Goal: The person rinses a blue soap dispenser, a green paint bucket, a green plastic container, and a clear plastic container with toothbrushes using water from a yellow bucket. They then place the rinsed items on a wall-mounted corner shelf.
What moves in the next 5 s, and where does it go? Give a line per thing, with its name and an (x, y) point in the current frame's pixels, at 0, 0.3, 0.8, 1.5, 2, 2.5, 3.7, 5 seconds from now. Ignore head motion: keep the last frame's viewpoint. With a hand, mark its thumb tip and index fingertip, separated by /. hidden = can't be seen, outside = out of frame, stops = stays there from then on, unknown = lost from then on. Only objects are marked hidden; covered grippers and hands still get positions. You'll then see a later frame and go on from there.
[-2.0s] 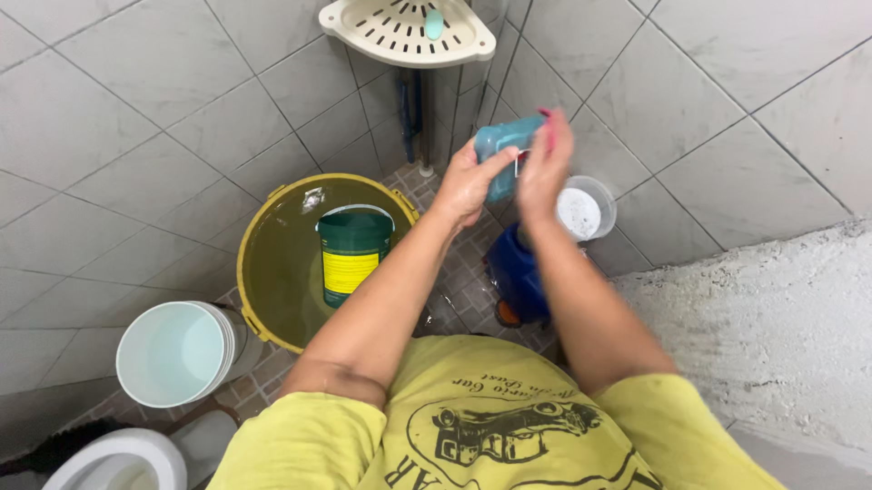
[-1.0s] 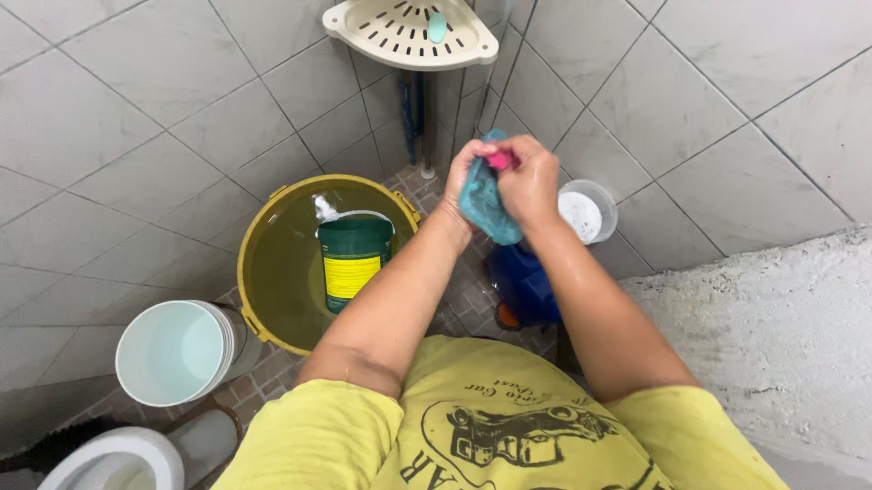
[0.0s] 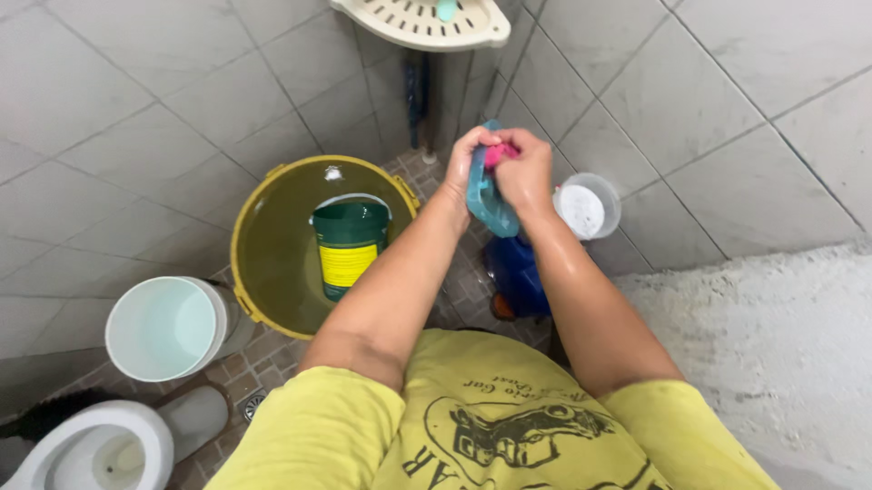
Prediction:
blue plastic soap dish: (486, 191) (466, 190) (503, 265) (329, 280) (279, 272) (445, 192) hidden hidden
pink scrubbing cloth: (499, 155) (483, 188) (596, 222) (563, 210) (563, 210) (563, 210) hidden hidden
green paint bucket: (350, 246) (350, 246) (350, 246) (307, 236) (272, 198) outside outside outside
left hand: (492, 134)/(507, 138) (455, 137)/(465, 150) (476, 215)/(487, 231) (336, 260)/(317, 272) (270, 230)/(269, 245) (423, 168)/(420, 163) (444, 151)/(435, 151) (436, 158)/(433, 151)
right hand: (493, 151)/(490, 139) (486, 186)/(483, 181) (605, 217)/(606, 217) (383, 249)/(382, 261) (398, 266)/(398, 261) (384, 144)/(374, 128) (395, 104)/(386, 90) (393, 97)/(383, 93)

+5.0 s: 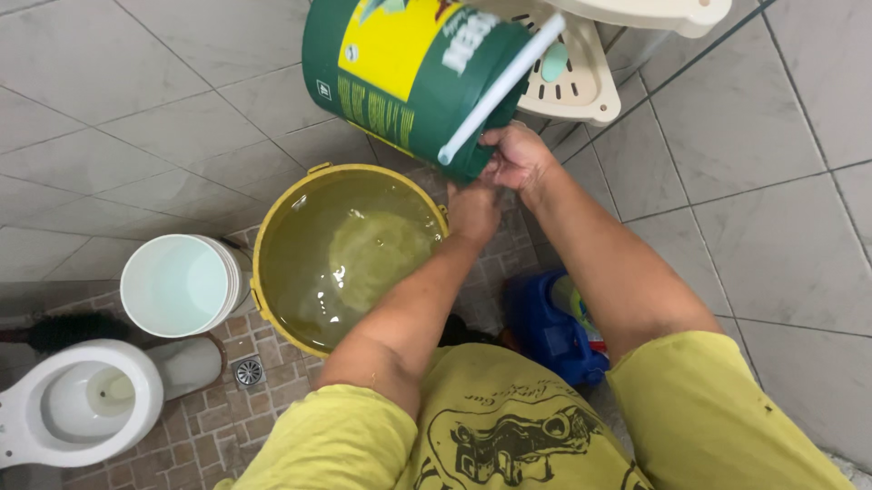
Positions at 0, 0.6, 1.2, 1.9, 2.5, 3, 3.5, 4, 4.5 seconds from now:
blue plastic soap dish: hidden (505, 212) (506, 203) (507, 192) (523, 168) (538, 145) (529, 155) (521, 166) (528, 141)
green paint bucket: (416, 75) (404, 94) (407, 89) (410, 80) (410, 96) (415, 99) (382, 128) (372, 227) (377, 307)
left hand: (497, 199)/(495, 190) (499, 167)/(484, 156) (502, 205)/(513, 193) (494, 152)/(493, 150) (494, 214)/(511, 201) (495, 210)/(507, 200) (492, 219)/(512, 202) (485, 222)/(510, 196) (511, 174)/(534, 139)
right hand: (474, 134)/(463, 124) (469, 150)/(460, 135) (485, 139)/(473, 123) (482, 134)/(469, 117) (476, 124)/(473, 134) (475, 125)/(461, 129) (459, 148)/(453, 136) (457, 160)/(457, 143) (554, 145)/(561, 136)

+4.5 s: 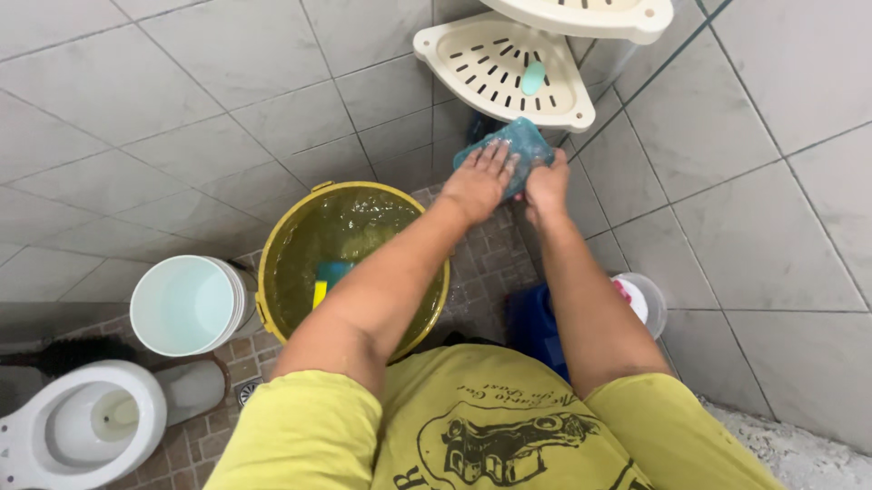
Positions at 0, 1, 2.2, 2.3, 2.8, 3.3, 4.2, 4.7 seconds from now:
blue plastic soap dish: (512, 154) (542, 163) (540, 173) (546, 170) (541, 186) (579, 186) (273, 201) (276, 248)
green paint bucket: (331, 283) (331, 283) (331, 283) (331, 283) (331, 283) (331, 283) (339, 236) (328, 198)
left hand: (498, 185)/(517, 151) (510, 154)/(514, 149) (508, 155)/(518, 152) (517, 159)/(523, 150) (522, 185)/(526, 182) (561, 239)/(577, 178) (291, 215)/(277, 197) (266, 238)/(259, 245)
right hand: (537, 156)/(545, 148) (517, 194)/(518, 163) (570, 165)/(608, 138) (574, 172)/(580, 164) (568, 187)/(568, 172) (604, 160)/(596, 154) (394, 273)/(383, 231) (416, 248)/(414, 232)

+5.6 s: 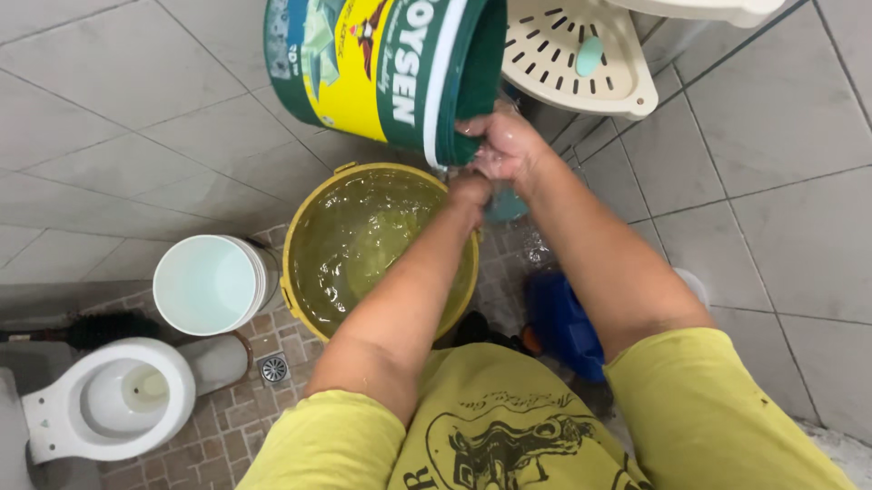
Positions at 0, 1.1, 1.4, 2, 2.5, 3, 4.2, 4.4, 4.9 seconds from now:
blue plastic soap dish: (505, 203) (519, 175) (520, 192) (510, 145) (527, 147) (594, 74) (474, 81) (475, 88) (456, 104)
green paint bucket: (384, 68) (379, 179) (389, 205) (333, 247) stops
mint green soap bar: (589, 56) (589, 56) (589, 56) (589, 56) (589, 56) (589, 56) (589, 56) (504, 49) (515, 54)
left hand: (504, 177)/(489, 161) (502, 234)/(525, 205) (507, 242)/(529, 216) (523, 190)/(535, 145) (512, 145)/(480, 127) (562, 98)/(594, 49) (446, 107)/(462, 64) (447, 114)/(463, 71) (431, 129)/(444, 88)
right hand: (462, 124)/(453, 105) (433, 172)/(434, 167) (438, 190)/(437, 181) (554, 154)/(546, 149) (563, 152)/(554, 149) (575, 66)/(560, 66) (559, 52)/(555, 35) (511, 64)/(515, 36) (515, 72)/(506, 58)

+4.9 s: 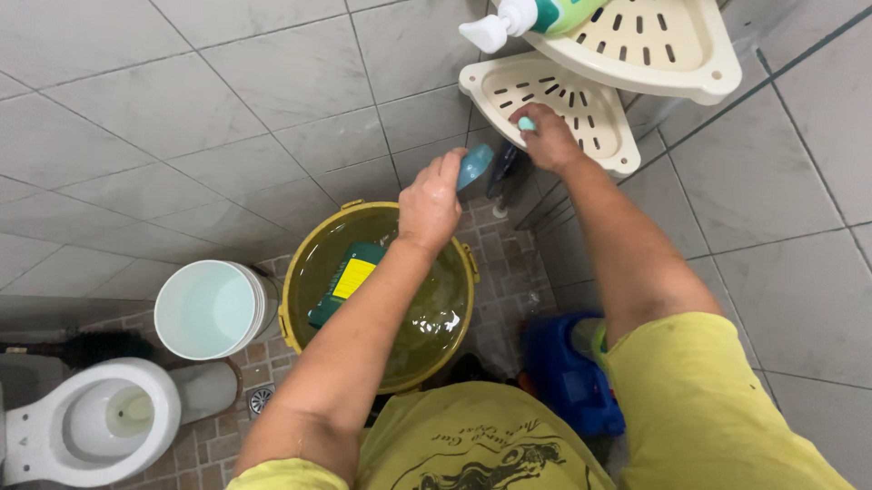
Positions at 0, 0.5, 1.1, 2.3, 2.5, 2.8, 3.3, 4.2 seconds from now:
blue plastic soap dish: (471, 166) (485, 206) (492, 241) (426, 194) (460, 164) (500, 127) (518, 107) (531, 167)
mint green soap bar: (526, 124) (567, 159) (481, 243) (424, 189) (450, 160) (481, 131) (508, 92) (511, 109)
green pump bottle: (559, 11) (559, 11) (559, 11) (584, 79) (566, 197) (580, 178) (579, 140) (581, 203)
left hand: (447, 187)/(461, 152) (461, 215)/(479, 186) (451, 184)/(476, 201) (382, 155)/(413, 173) (414, 135)/(440, 143) (451, 119)/(471, 126) (477, 110)/(490, 118) (512, 276)/(485, 279)
right hand: (524, 135)/(516, 121) (575, 170)/(569, 141) (485, 244)/(479, 204) (606, 165)/(577, 170) (578, 279)/(560, 287) (562, 238)/(553, 243) (553, 183)/(540, 188) (662, 388)/(698, 404)

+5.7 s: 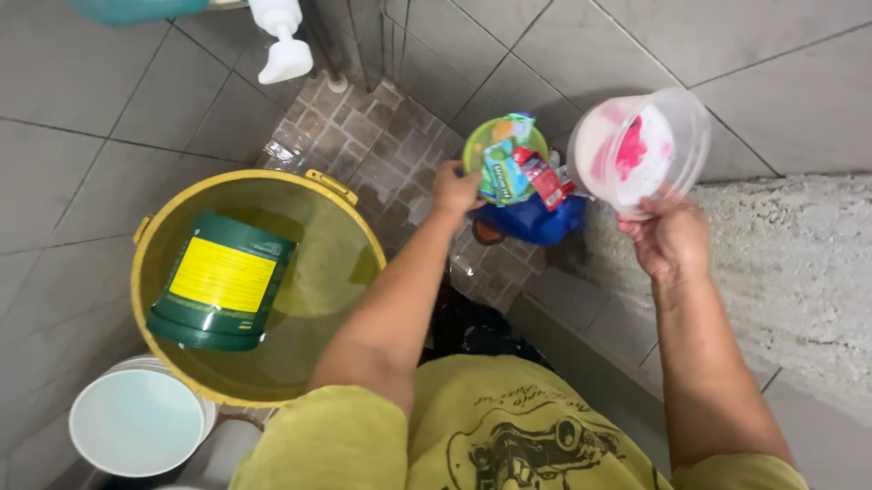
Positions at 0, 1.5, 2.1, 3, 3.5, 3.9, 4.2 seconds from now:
pink scrubbing cloth: (632, 147) (547, 137) (534, 135) (512, 132) stops
clear plastic tub of suds: (640, 151) (555, 138) (508, 141) stops
lime green plastic container: (501, 161) (427, 155) (373, 158) (324, 176) (373, 175) (396, 179) (421, 185)
bunch of colorful sachets: (518, 166) (435, 162) (362, 186) (250, 201) (338, 164) (382, 148) (435, 156)
left hand: (480, 173)/(468, 164) (395, 183)/(382, 171) (343, 191)/(326, 170) (317, 202)/(287, 187) (364, 187)/(333, 177) (387, 187)/(352, 179) (400, 197)/(372, 187)
right hand: (647, 198)/(637, 178) (555, 156)/(552, 170) (449, 171)/(449, 143) (304, 215)/(315, 141) (384, 183)/(379, 133) (417, 172)/(411, 137) (453, 165)/(443, 135)

